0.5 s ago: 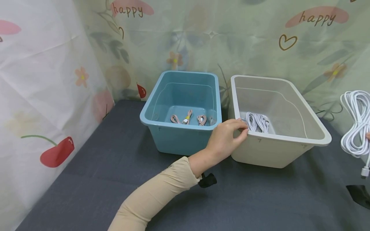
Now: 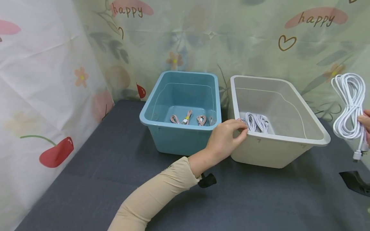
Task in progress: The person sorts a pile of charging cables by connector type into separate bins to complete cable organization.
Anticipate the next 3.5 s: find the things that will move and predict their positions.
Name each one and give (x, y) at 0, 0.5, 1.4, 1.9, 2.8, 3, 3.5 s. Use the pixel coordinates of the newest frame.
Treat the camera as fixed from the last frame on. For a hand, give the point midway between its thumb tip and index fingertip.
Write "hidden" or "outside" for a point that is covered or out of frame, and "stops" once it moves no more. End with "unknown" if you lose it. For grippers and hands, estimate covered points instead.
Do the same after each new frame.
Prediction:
coiled white charging cable: hidden (328, 93) (290, 82) (276, 86) (265, 89) (265, 90) (254, 123)

